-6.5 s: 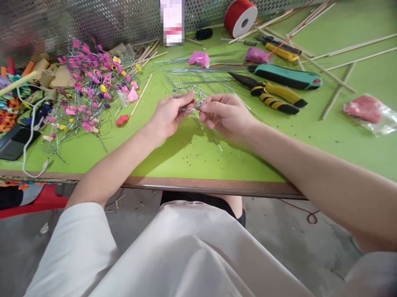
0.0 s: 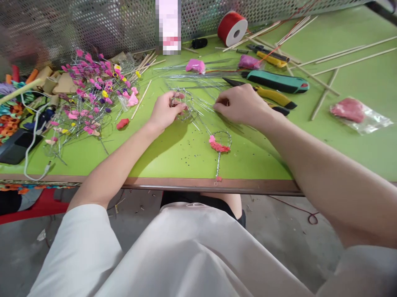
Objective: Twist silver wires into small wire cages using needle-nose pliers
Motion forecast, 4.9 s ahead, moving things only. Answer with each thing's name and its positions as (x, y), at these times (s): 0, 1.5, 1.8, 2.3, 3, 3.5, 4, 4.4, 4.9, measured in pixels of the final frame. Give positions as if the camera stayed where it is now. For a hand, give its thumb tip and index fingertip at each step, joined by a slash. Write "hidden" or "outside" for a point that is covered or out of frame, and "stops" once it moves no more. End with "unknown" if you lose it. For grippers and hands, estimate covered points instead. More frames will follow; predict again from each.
wire ornament with red and pink clay: (220, 148) (217, 140) (212, 125) (213, 122) stops
left hand: (182, 108)/(184, 100) (180, 107)/(184, 101) (181, 107)/(185, 100) (182, 104)/(186, 97) stops
right hand: (218, 106)/(213, 111) (222, 126)/(229, 127) (219, 110)/(227, 107) (220, 105)/(227, 101) (218, 106)/(226, 100) (218, 106)/(220, 101) stops

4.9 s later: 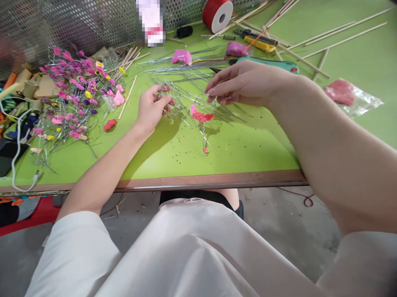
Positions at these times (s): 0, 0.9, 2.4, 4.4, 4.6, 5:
yellow and black needle-nose pliers: (217, 71) (217, 71) (217, 71) (217, 71) (217, 71) (242, 81)
right hand: (206, 98)/(207, 94) (206, 100)/(206, 96) (206, 97)/(207, 94) (231, 80)/(242, 80) unknown

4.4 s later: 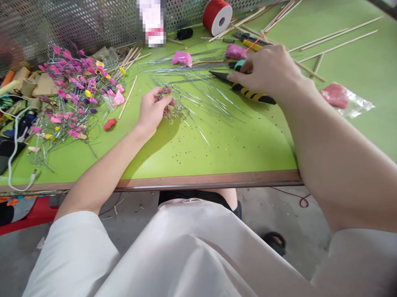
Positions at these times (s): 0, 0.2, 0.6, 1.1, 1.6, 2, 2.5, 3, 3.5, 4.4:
small silver wire cage: (170, 102) (171, 101) (170, 99) (170, 100) (159, 94) (157, 90) (162, 87) (165, 85) stops
left hand: (169, 100)/(172, 93) (168, 98)/(171, 90) (167, 97)/(170, 87) (167, 97)/(168, 91) (157, 87)/(156, 89) (153, 85)/(151, 82) (167, 99)/(158, 81) (171, 102)/(170, 89) (167, 99)/(165, 89) (170, 100)/(165, 90)

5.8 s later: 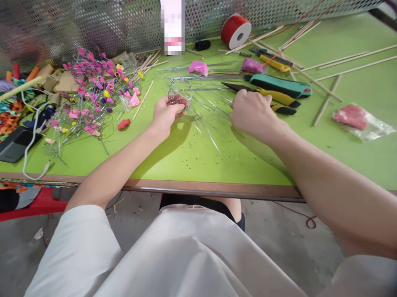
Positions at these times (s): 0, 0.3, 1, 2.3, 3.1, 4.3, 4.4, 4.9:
small silver wire cage: (181, 93) (180, 93) (182, 95) (212, 117) (153, 81) (171, 78) (174, 78) (168, 79)
left hand: (184, 108)/(180, 98) (183, 108)/(180, 99) (185, 109)/(181, 100) (214, 131)/(211, 124) (159, 91)/(153, 84) (176, 88)/(173, 83) (178, 88)/(174, 83) (173, 88)/(170, 83)
right hand: (240, 114)/(234, 108) (229, 113)/(223, 115) (216, 116)/(223, 120) (230, 124)/(224, 120) (222, 104)/(220, 111) (207, 128)/(210, 128) stops

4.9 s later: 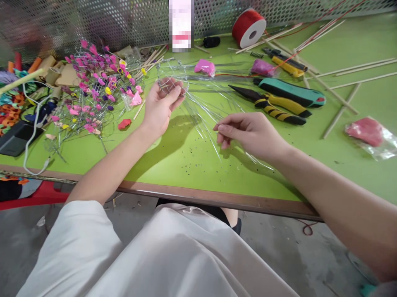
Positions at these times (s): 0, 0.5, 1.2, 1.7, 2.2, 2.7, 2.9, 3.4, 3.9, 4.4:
small silver wire cage: (172, 79) (189, 82) (189, 93) (189, 93) (186, 91) (182, 88) (182, 88) (186, 91) (171, 87) (157, 80)
long silver wire strand: (239, 147) (238, 146) (234, 147) (238, 145) (236, 145) (236, 143) (235, 141) (234, 141) (236, 132) (235, 131)
left hand: (177, 89)/(173, 83) (193, 97)/(192, 88) (198, 105)/(194, 98) (198, 104)/(193, 98) (194, 101)/(190, 95) (191, 96)/(186, 91) (190, 96)/(186, 92) (196, 101)/(191, 95) (183, 90)/(176, 88) (171, 80)/(163, 79)
right hand: (209, 130)/(215, 134) (212, 129)/(214, 133) (209, 132)/(210, 134) (208, 128)/(216, 129) (210, 129)/(215, 130) (209, 127)/(217, 130) (209, 125)/(218, 129) (208, 126)/(215, 129) (220, 118)/(224, 121) (216, 119)/(223, 121)

